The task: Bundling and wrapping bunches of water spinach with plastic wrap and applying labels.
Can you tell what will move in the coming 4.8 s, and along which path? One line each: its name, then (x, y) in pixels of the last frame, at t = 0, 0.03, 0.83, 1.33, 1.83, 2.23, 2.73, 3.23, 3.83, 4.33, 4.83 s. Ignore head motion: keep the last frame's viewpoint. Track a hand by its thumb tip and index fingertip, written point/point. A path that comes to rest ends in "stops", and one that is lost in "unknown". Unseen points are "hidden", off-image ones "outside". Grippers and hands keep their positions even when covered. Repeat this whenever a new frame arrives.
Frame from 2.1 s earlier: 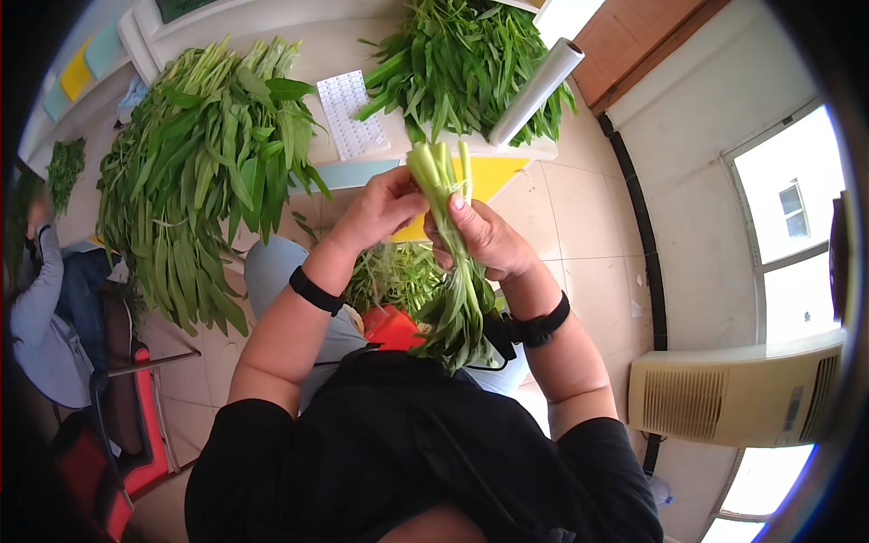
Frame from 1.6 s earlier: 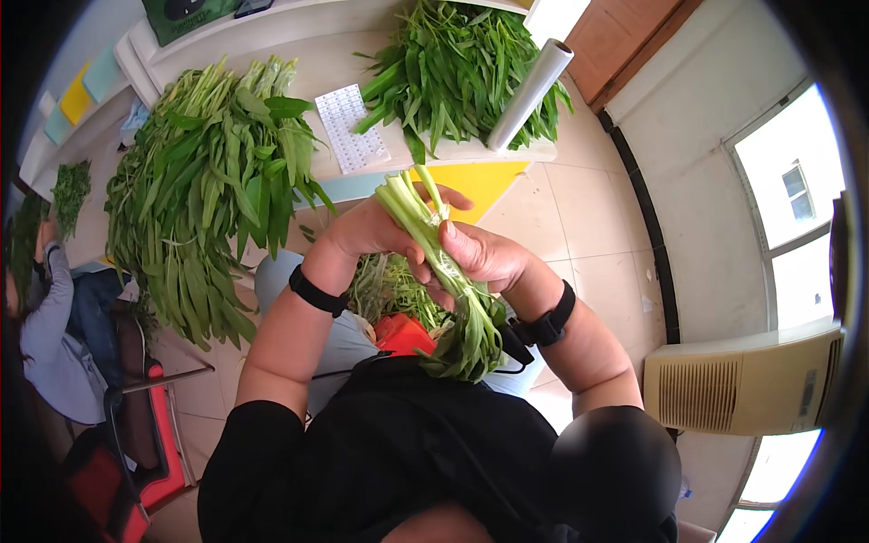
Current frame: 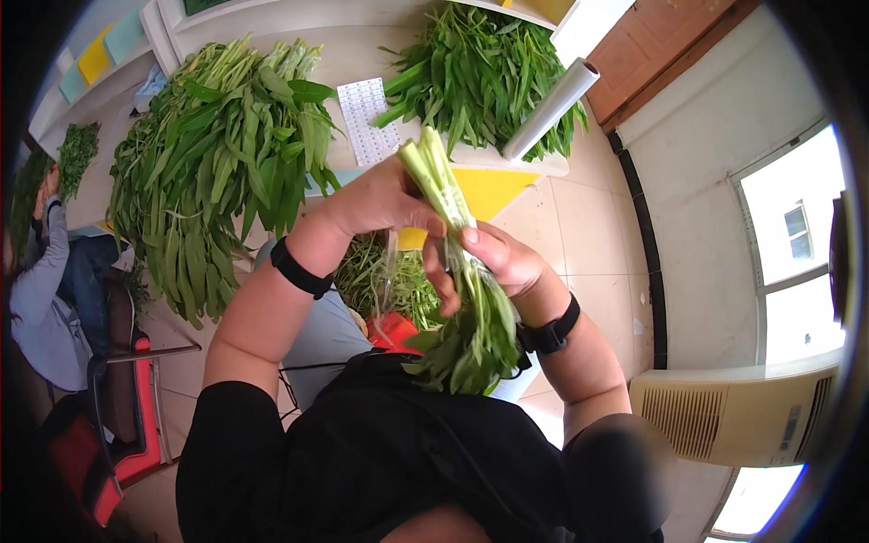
trimmed water spinach bunch: (463, 261) (459, 257) (484, 248) (492, 236) (477, 235) (470, 241) (443, 245) (439, 231) (445, 211) (460, 215) (441, 189)
piece of clear plastic wrap: (405, 228) (404, 227) (389, 229) (439, 176) (466, 159) (457, 162) (438, 167) (435, 151) (448, 159) (461, 148) (455, 137)
left hand: (443, 228)/(458, 187) (441, 223)/(456, 183) (445, 210)/(446, 188) (412, 158)/(413, 162) (406, 140)/(411, 165) (442, 136)/(452, 144) (447, 143)/(446, 138) (433, 126)/(427, 121) (446, 132)/(448, 124) (455, 117)/(464, 140) (435, 100)/(443, 114)
right hand: (466, 229)/(433, 258) (460, 225)/(428, 251) (485, 193)/(459, 220) (501, 177)/(480, 203) (496, 171)/(460, 211) (498, 173)/(456, 240) (463, 178)/(414, 223) (422, 174)/(418, 170) (449, 180)/(419, 193) (486, 172)/(451, 233) (470, 155)/(446, 166)

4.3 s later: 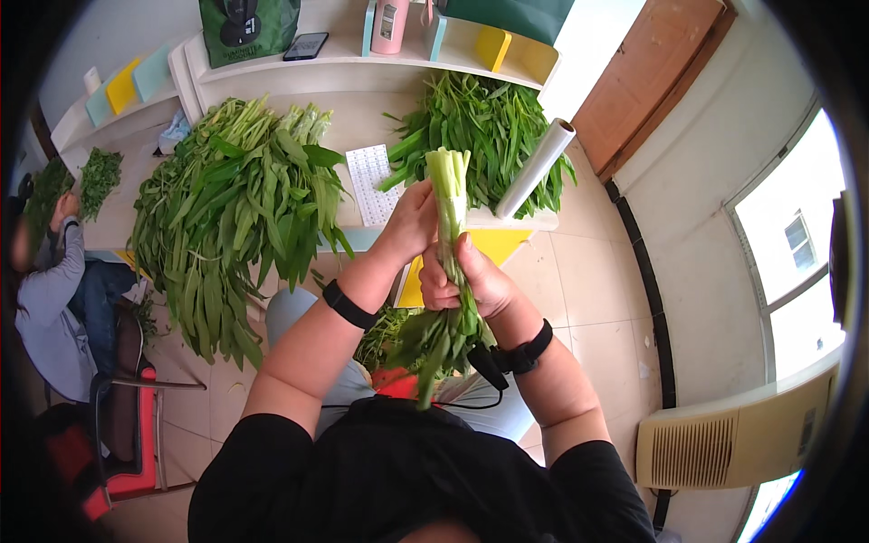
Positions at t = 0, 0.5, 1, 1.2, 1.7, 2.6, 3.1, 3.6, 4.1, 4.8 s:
trimmed water spinach bunch: (452, 269) (436, 247) (451, 267) (444, 264) (444, 270) (449, 285) (435, 278) (446, 269) (433, 273) (390, 288)
piece of clear plastic wrap: (452, 210) (447, 201) (457, 199) (449, 196) (453, 202) (446, 228) (438, 211) (446, 194) (421, 230) (366, 252)
left hand: (447, 183)/(456, 203) (430, 169)/(437, 180) (424, 169)/(437, 185) (412, 170)/(423, 185) (439, 183)/(435, 200) (427, 182)/(466, 204) (424, 169)/(439, 194) (426, 187)/(438, 187) (408, 200)/(432, 220) (390, 257)/(392, 262)
right hand: (471, 230)/(444, 284) (460, 216)/(441, 227) (478, 214)/(432, 247) (466, 212)/(426, 244) (466, 219)/(431, 252) (478, 218)/(427, 292) (464, 214)/(420, 237) (444, 227)/(425, 230) (425, 255)/(419, 234) (434, 245)/(431, 247)

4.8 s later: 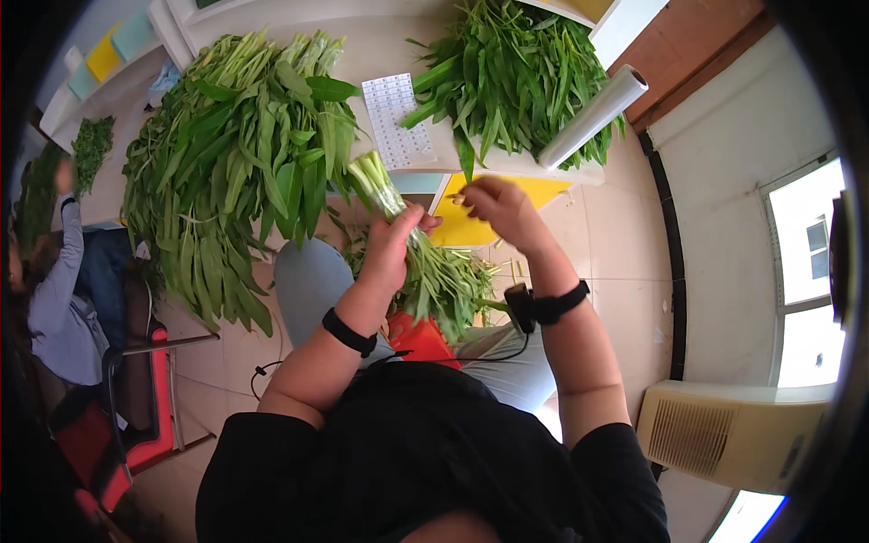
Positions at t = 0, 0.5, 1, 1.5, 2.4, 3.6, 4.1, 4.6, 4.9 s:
trimmed water spinach bunch: (415, 244) (402, 218) (404, 212) (406, 212) (448, 217) (454, 215) (450, 213) (447, 206) (457, 220)
piece of clear plastic wrap: (388, 201) (380, 179) (387, 174) (387, 172) (433, 163) (446, 162) (437, 153) (425, 154) (442, 166)
small white label sticker: hidden hidden (434, 153) (446, 144) (466, 174) (455, 177) (441, 160) (428, 157) (447, 175)
left hand: (417, 208)/(419, 213) (406, 182)/(405, 172) (410, 178)/(411, 171) (409, 177)/(411, 170) (456, 187)/(459, 171) (468, 189)/(468, 161) (458, 193)/(464, 159) (445, 180)/(460, 158) (462, 196)/(476, 168)
right hand: (469, 194)/(465, 196) (442, 154)/(440, 150) (443, 155)/(445, 159) (449, 147)/(451, 143) (477, 176)/(479, 172) (463, 197)/(470, 182) (450, 213)/(454, 172) (476, 197)/(470, 168) (467, 185)/(475, 184)

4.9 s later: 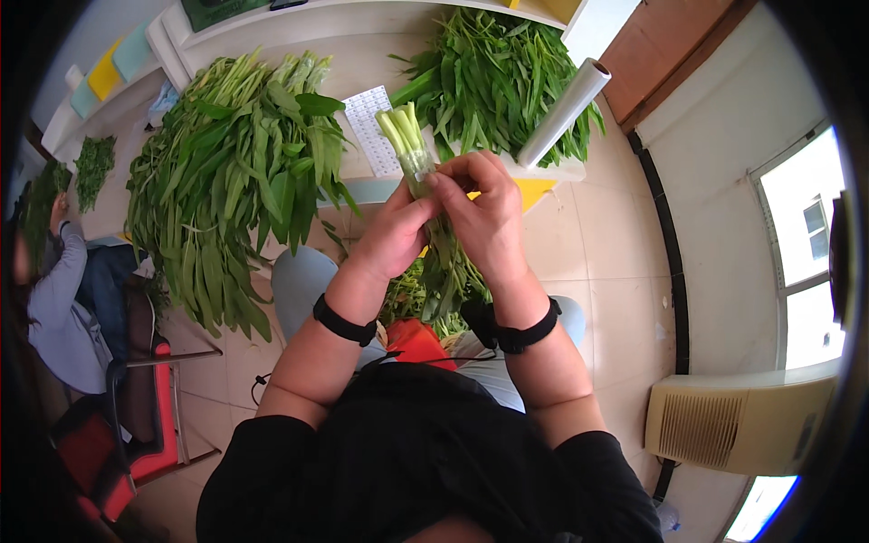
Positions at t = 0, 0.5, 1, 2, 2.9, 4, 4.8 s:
trimmed water spinach bunch: (433, 214) (430, 206) (442, 201) (195, 133) (261, 137) (275, 129) (275, 129)
piece of clear plastic wrap: (417, 167) (409, 151) (441, 119) (284, 4) (283, 68) hidden hidden
small white label sticker: (421, 174) (409, 154) (441, 117) hidden hidden hidden hidden
left hand: (437, 192)/(449, 167) (433, 176)/(442, 157) (444, 187)/(454, 174) (236, 44)/(244, 56) (265, 94)/(266, 67) (379, 128)/(382, 104) (380, 176)/(377, 165)
right hand: (438, 181)/(446, 179) (449, 176)/(455, 164) (430, 235)/(449, 204) (488, 254)/(487, 239) (477, 255)/(472, 249) (478, 274)/(472, 266) (474, 289)/(469, 281)

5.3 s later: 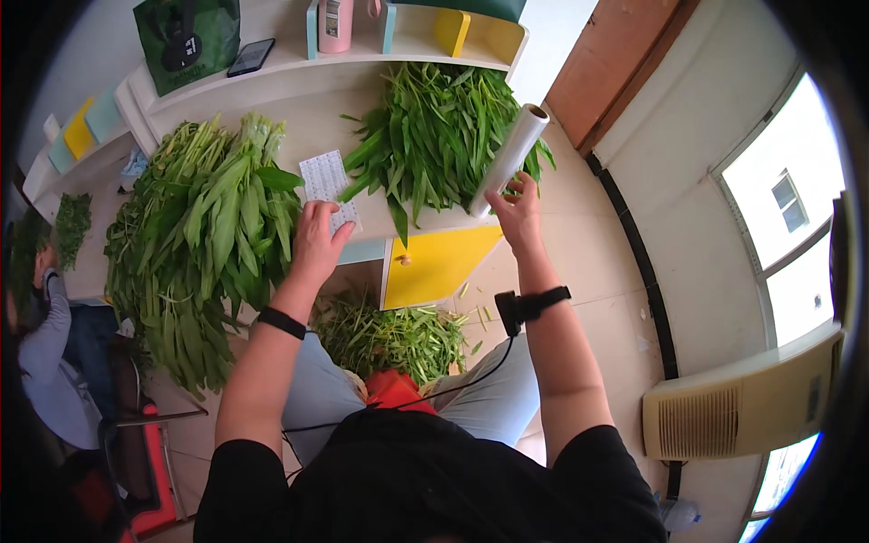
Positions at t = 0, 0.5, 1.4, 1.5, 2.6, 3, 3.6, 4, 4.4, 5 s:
handful of loose water spinach stalks: hidden hidden (428, 131) (428, 131) (426, 129) (430, 130) (434, 130) (427, 142) (423, 152) (441, 230)
left hand: (347, 227)/(335, 211) (342, 241)/(327, 225) (332, 225)/(326, 235) (333, 226)/(328, 235) (325, 234)/(325, 242) (326, 231)/(326, 235) (326, 222)/(326, 231) (329, 220)/(326, 225) (353, 223)/(354, 218) (383, 209)/(395, 208)
right hand: (489, 196)/(514, 178) (481, 182)/(506, 169) (409, 103)/(432, 93) (407, 101)/(434, 91) (412, 96)/(430, 79) (422, 94)/(437, 78) (419, 104)/(435, 93) (416, 122)/(430, 107) (422, 141)/(433, 120) (439, 241)/(451, 211)

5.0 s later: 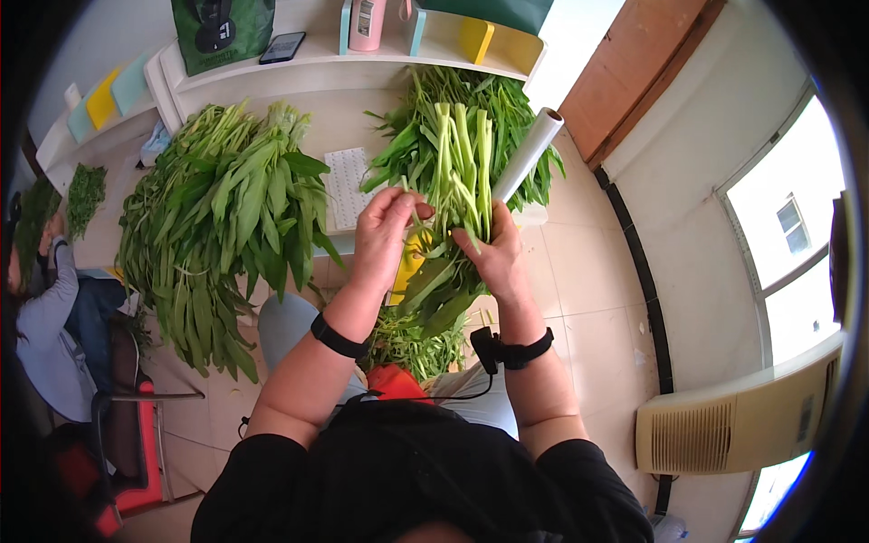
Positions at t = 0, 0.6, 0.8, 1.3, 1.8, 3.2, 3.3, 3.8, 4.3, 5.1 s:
handful of loose water spinach stalks: (459, 221) (452, 245) (444, 246) (435, 252) (453, 264) (408, 267) (394, 265) (408, 279) (411, 282) (424, 282)
left hand: (409, 196)/(419, 196) (442, 220)/(429, 212) (414, 202)/(417, 195) (416, 209)/(423, 212) (379, 190)/(393, 205) (424, 214)/(419, 207) (405, 205)/(400, 200) (437, 238)/(438, 226) (434, 240)/(445, 220) (448, 261)/(453, 262)
right hand: (457, 231)/(470, 204) (446, 251)/(463, 230) (437, 253)/(459, 231) (423, 261)/(445, 230) (463, 245)/(462, 231) (445, 248)/(443, 244) (458, 249)/(451, 242) (451, 245)/(442, 242) (431, 260)/(424, 251) (409, 296)/(412, 254)

